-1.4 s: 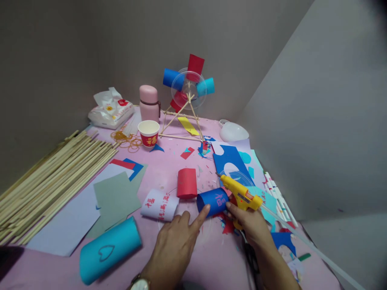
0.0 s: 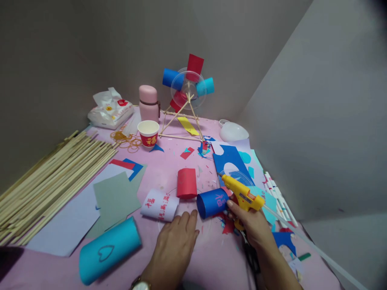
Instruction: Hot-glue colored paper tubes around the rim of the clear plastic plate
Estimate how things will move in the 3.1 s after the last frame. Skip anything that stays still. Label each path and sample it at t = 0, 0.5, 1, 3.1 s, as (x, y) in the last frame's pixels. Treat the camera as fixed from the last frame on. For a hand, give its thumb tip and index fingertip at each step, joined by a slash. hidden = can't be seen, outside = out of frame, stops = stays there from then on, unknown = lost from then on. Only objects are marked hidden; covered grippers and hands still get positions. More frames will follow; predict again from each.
yellow hot glue gun: (243, 194) (245, 194) (245, 194) (233, 188)
long translucent glue stick: (310, 244) (312, 245) (314, 247) (284, 238)
left hand: (190, 229)/(195, 213) (185, 230)/(196, 213) (187, 230)/(196, 212) (183, 192)/(182, 179)
right hand: (228, 200)/(230, 201) (229, 199)/(231, 199) (229, 199)/(232, 198) (225, 196)/(222, 190)

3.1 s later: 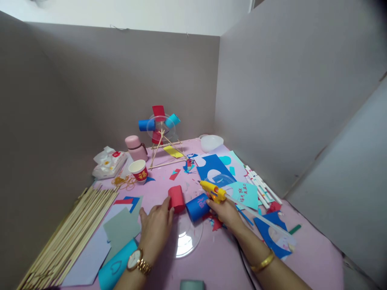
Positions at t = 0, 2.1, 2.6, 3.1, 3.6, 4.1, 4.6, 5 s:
yellow hot glue gun: (213, 191) (214, 190) (214, 190) (215, 190) (235, 212) (221, 245) stops
long translucent glue stick: (261, 218) (259, 216) (259, 216) (262, 216) (315, 250) (301, 268) (291, 257) (290, 256)
left hand: (170, 207)/(171, 199) (182, 203)/(188, 205) (181, 204)/(187, 204) (179, 205)/(185, 194) (171, 269)/(182, 254) (169, 275)/(181, 266) (160, 275)/(176, 266) (161, 275)/(176, 266)
right hand: (208, 200)/(207, 196) (209, 200)/(206, 196) (208, 200)/(205, 195) (209, 199)/(208, 196) (224, 224)/(226, 226) (213, 258)/(213, 255) (208, 255)/(210, 256) (209, 258)/(206, 246)

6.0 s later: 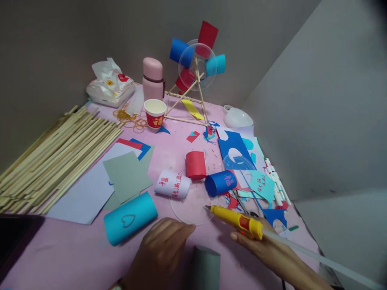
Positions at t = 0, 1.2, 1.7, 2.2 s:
yellow hot glue gun: (240, 222) (264, 226) (275, 250) (276, 256)
long translucent glue stick: (319, 259) (349, 287) outside outside
right hand: (231, 232)/(224, 225) (247, 236)/(242, 233) (261, 259)/(252, 250) (267, 265)/(252, 257)

